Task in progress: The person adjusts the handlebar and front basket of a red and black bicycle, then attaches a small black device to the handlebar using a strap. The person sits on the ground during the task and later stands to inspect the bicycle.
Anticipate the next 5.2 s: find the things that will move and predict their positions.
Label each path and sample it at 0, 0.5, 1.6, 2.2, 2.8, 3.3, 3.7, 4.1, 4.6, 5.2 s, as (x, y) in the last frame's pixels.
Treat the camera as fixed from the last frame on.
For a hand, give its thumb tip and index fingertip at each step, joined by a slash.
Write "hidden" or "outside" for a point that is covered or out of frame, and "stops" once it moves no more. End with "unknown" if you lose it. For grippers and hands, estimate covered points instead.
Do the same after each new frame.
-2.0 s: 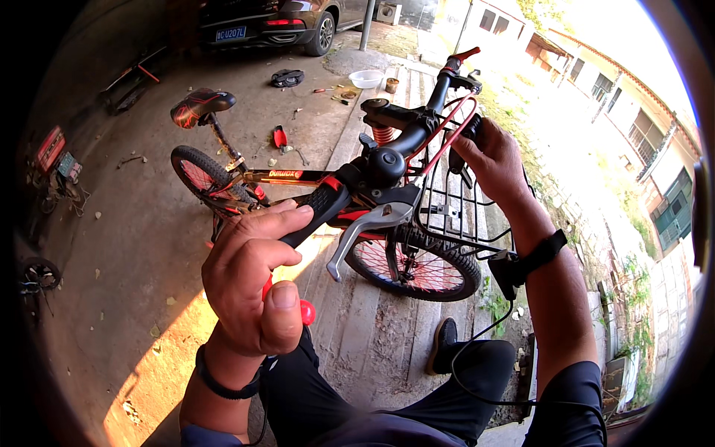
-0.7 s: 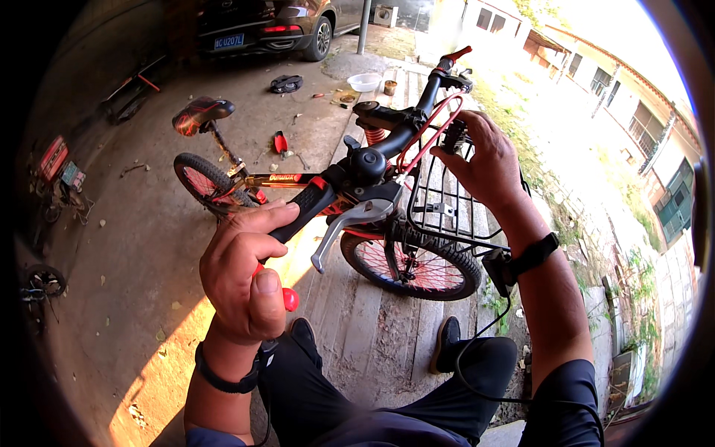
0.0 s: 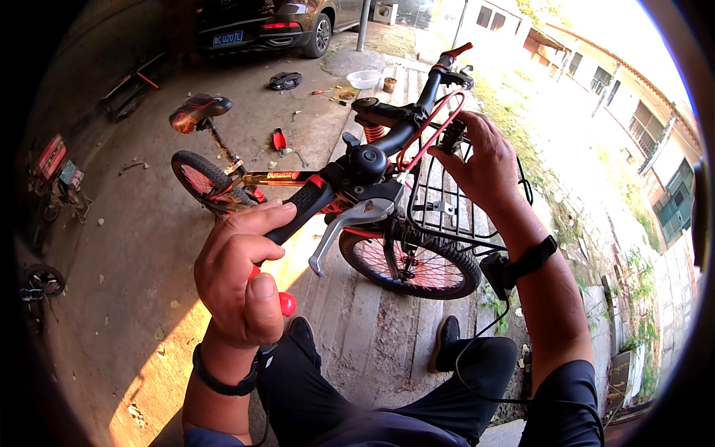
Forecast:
red and black children's bicycle: (337, 198) (337, 198) (384, 208) stops
black folding multi-tool: (452, 135) (455, 135) (450, 136) (450, 136) (445, 137) (448, 138) (447, 136) (450, 153) (442, 148) (441, 146)
left hand: (273, 271)/(273, 252) (273, 271)/(273, 250) (235, 262)/(255, 246) unknown
right hand: (436, 149)/(456, 118) (435, 150)/(455, 120) (432, 155)/(453, 139) (434, 152)/(451, 125) (440, 148)/(447, 123) (432, 153)/(449, 126) (431, 152)/(448, 125) (438, 166)/(452, 137) (431, 161)/(447, 138) (445, 143)/(440, 121)

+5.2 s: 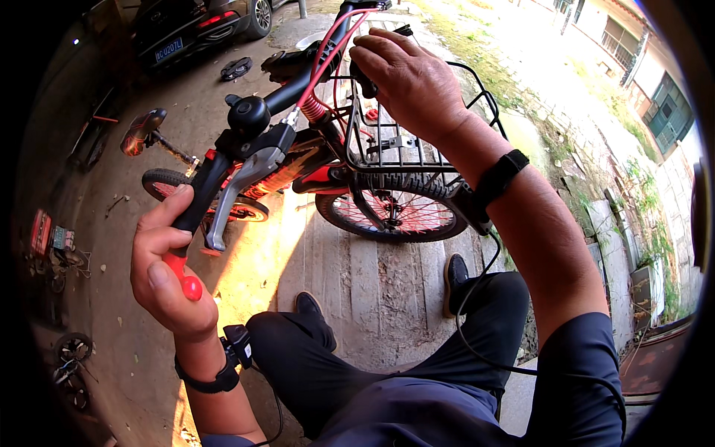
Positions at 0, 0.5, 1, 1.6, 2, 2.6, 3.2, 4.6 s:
red and black children's bicycle: (303, 159) (304, 158) (304, 156) (302, 157) (282, 164) (282, 173) (283, 180) (288, 178)
black folding multi-tool: (365, 76) (365, 78) (366, 79) (367, 80) (368, 77) (374, 75) (377, 82) (492, 226)
left hand: (157, 261)/(181, 241) (157, 260)/(183, 242) (156, 260)/(183, 242) (163, 257)/(187, 236) (169, 253)/(190, 234) (162, 210)/(175, 187) (171, 208)/(183, 188) (161, 253)/(201, 227)
right hand: (369, 72)/(355, 50) (369, 77)/(354, 51) (369, 89)/(358, 57) (363, 99)/(366, 65) (385, 86)/(362, 52) (385, 84)/(374, 63) (391, 88)/(385, 67) (472, 227)/(464, 203)

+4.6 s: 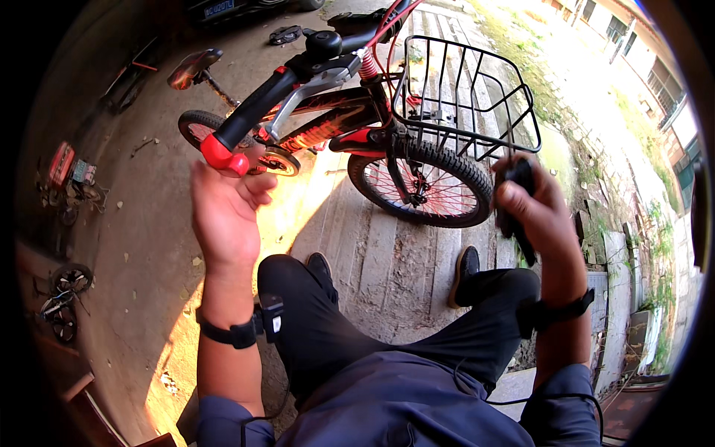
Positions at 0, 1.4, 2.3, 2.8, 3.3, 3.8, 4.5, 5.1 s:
red and black children's bicycle: (335, 121) (298, 141) (286, 143) (298, 139) (306, 138) stops
black folding multi-tool: (516, 192) (352, 285) (345, 286) (347, 286) (347, 285) (348, 284) (362, 290) (394, 267)
left hand: (200, 161)/(244, 148) (370, 283)/(366, 284) (360, 283)/(359, 277) (361, 283)/(360, 278) (361, 283)/(360, 277) (359, 275)/(362, 277) (358, 275)/(377, 276) (349, 271)/(374, 271)
right hand: (498, 186)/(492, 169) (407, 254)/(412, 206) (255, 170)/(240, 116) (262, 156)/(244, 110) (333, 176)/(297, 129) (387, 301)/(383, 279) (366, 305)/(361, 285) (397, 283)/(397, 262)

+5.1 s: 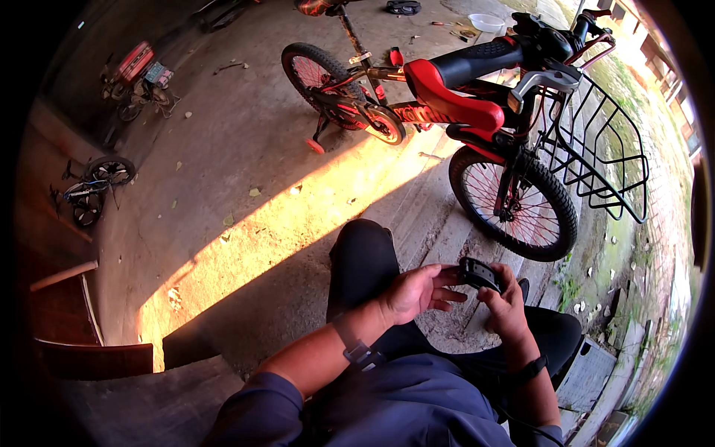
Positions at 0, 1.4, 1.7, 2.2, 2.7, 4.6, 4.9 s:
black folding multi-tool: (480, 275) (463, 290) (468, 286) (472, 279) (467, 299) (352, 201) (350, 199)
left hand: (438, 263)/(460, 271) (447, 280)/(459, 277) (449, 278)/(465, 282) (461, 300)/(473, 291) (459, 304)/(470, 300) (350, 209)/(351, 202) (348, 207)/(350, 198)
right hand: (479, 292)/(484, 271) (462, 308)/(472, 279) (449, 295)/(468, 263) (452, 271)/(468, 254) (463, 292)/(467, 277) (417, 141)/(420, 142) (419, 144)/(421, 144)

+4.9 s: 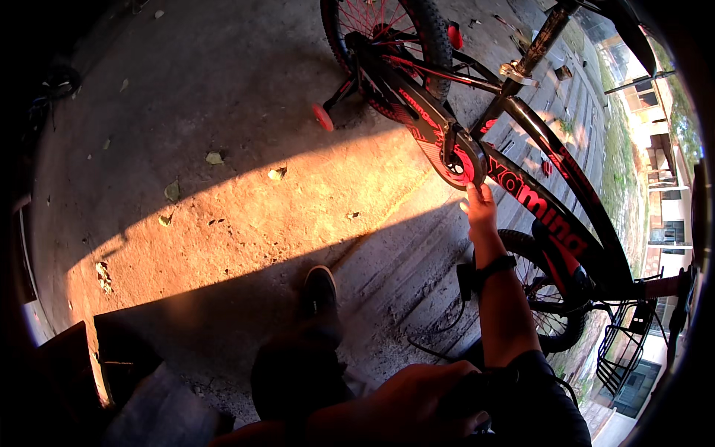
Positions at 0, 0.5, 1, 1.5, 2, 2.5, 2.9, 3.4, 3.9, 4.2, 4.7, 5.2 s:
black folding multi-tool: (467, 394) (467, 396) (475, 360) (479, 355) (478, 383) (479, 385) (476, 387) (471, 384) (440, 383) (269, 324) (269, 341) (395, 406)
left hand: (468, 416)/(468, 395) (471, 416)/(471, 396) (480, 385)/(470, 368) (477, 369)/(473, 344) (480, 399)/(478, 372) (480, 402)/(484, 375) (478, 401)/(484, 375) (481, 393)/(478, 374) (458, 392)/(460, 355) (295, 338)/(274, 312) (282, 347)/(275, 330) (401, 399)/(402, 389)
right hand: (470, 185)/(470, 182) (470, 184)/(470, 180) (476, 222)/(470, 214) (487, 372)/(483, 349) (486, 394)/(486, 373) (492, 396)/(492, 372) (489, 398)/(490, 373) (468, 397)/(496, 364) (523, 390)/(540, 361) (542, 385)/(553, 357) (545, 381)/(555, 351) (556, 353)/(566, 322)

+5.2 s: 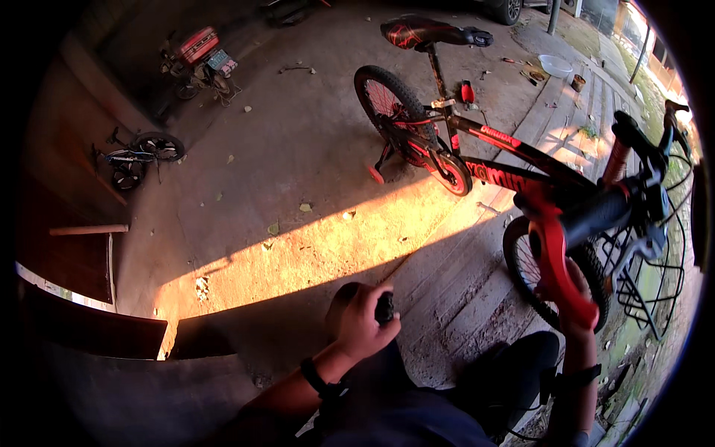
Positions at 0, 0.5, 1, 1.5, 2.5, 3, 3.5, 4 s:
black folding multi-tool: (384, 307) (363, 293) (285, 228) (221, 165) (246, 38) (292, 14) outside outside
left hand: (392, 308)/(384, 283) (369, 302)/(360, 285) (217, 343)/(225, 336) (213, 171)/(224, 167) (248, 38)/(247, 41) (295, 13)/(294, 16) outside outside
right hand: (549, 287)/(556, 260) (528, 363)/(526, 355) (526, 370)/(521, 365) (415, 193)/(414, 198) (363, 55)/(367, 64) (393, 23)/(395, 31) (421, 10)/(422, 17) (446, 12)/(448, 19)

